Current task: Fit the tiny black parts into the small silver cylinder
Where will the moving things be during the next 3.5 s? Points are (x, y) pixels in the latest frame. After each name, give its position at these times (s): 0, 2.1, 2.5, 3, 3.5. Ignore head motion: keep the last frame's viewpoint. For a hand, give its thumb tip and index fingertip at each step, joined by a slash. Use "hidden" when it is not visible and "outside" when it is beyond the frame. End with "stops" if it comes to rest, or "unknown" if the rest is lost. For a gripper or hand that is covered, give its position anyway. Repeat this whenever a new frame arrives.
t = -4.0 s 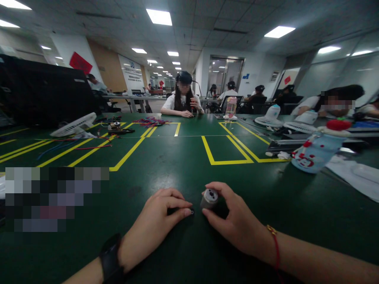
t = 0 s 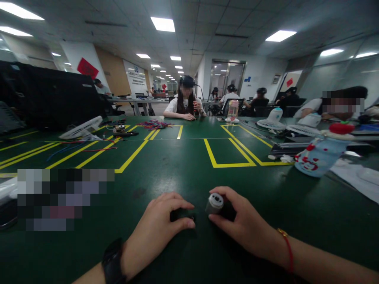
small silver cylinder: (214, 204) (315, 197) (203, 205) stops
left hand: (194, 221)/(195, 210) (171, 202)/(171, 210) (170, 202)/(170, 211) (202, 201)/(209, 202) (191, 215)/(194, 212)
right hand: (216, 216)/(213, 194) (311, 193)/(313, 180) (208, 212)/(197, 189) (201, 222)/(201, 188) (205, 219)/(200, 194)

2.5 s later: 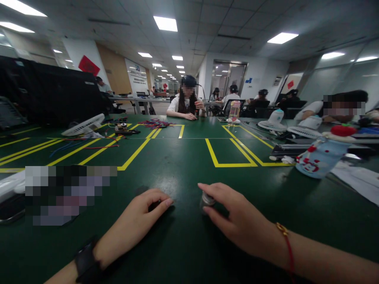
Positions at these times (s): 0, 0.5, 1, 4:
small silver cylinder: (207, 202) (205, 203) (206, 203) (321, 192)
left hand: (174, 200)/(174, 208) (206, 198)/(213, 199) (194, 213)/(197, 210) (172, 200)/(174, 202)
right hand: (211, 209)/(201, 187) (204, 219)/(204, 186) (208, 217)/(203, 192) (323, 188)/(329, 181)

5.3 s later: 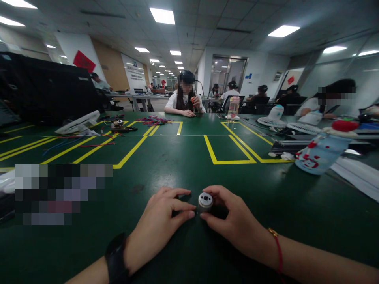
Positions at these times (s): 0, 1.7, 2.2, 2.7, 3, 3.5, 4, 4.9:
small silver cylinder: (205, 203) (314, 192) (314, 192) (316, 194) (234, 205) (204, 203) (205, 204) (308, 187)
left hand: (193, 214)/(198, 209) (162, 190)/(165, 188) (162, 190)/(165, 188) (162, 189)/(166, 188) (164, 192)/(168, 190) (204, 198)/(209, 195) (194, 212)/(197, 211) (168, 193)/(170, 190)

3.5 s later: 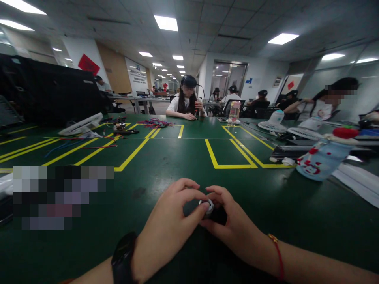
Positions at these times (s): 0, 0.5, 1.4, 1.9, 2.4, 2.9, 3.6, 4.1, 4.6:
small silver cylinder: (206, 208) (208, 209) (311, 193) (311, 193) (311, 193) (311, 193) (202, 211) (209, 210) (265, 192)
tiny black ring part: hidden (196, 215) (194, 217) hidden hidden hidden hidden (193, 202) (190, 218)
left hand: (206, 204)/(211, 201) (195, 217)/(198, 216) (170, 197)/(172, 194) (169, 198)/(172, 198) (171, 197)/(174, 198) (169, 198)/(173, 198) (176, 198)/(179, 199) (194, 204)/(197, 207) (173, 204)/(177, 204)
right hand: (206, 224)/(207, 190) (208, 226)/(202, 196) (240, 211)/(234, 189) (290, 174)/(292, 172) (321, 185)/(327, 186) (319, 188)/(320, 177) (206, 222)/(198, 199) (210, 226)/(205, 200) (261, 201)/(266, 182)

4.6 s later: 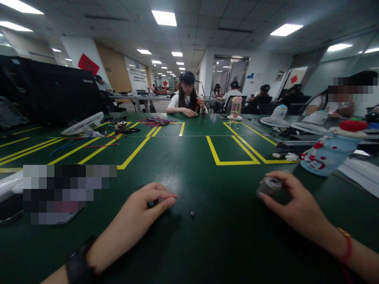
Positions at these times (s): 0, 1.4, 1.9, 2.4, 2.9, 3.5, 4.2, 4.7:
small silver cylinder: (268, 188) (323, 195) (323, 195) (301, 185) (209, 202) (214, 203) (317, 191) (317, 192)
tiny black ring part: (192, 214) hidden hidden hidden hidden (202, 212) (199, 212) hidden
left hand: (176, 200)/(179, 200) (165, 208)/(175, 204) (165, 208)/(175, 202) (166, 207)/(177, 203) (204, 199)/(209, 200) (202, 211)/(206, 211) (168, 196)/(171, 189) (167, 196)/(171, 193)

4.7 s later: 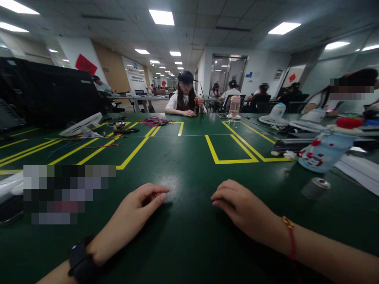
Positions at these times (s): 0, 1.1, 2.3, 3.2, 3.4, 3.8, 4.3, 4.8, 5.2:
small silver cylinder: (315, 189) (315, 189) (210, 201) (210, 201) (210, 201) (211, 202) (279, 176) (323, 185) (323, 185)
left hand: (166, 194)/(170, 192) (167, 193)/(170, 192) (207, 190)/(212, 194) (188, 207)/(199, 203) (184, 207)/(194, 199) (197, 209)/(201, 211) (173, 200)/(176, 192) (164, 194)/(164, 190) (162, 195)/(163, 192)
right hand: (220, 199)/(216, 200) (318, 178)/(325, 181) (209, 213)/(208, 190) (212, 214)/(208, 194) (213, 214)/(209, 194) (213, 214)/(208, 193) (272, 180)/(278, 167) (241, 208)/(234, 186) (265, 168)/(263, 167)

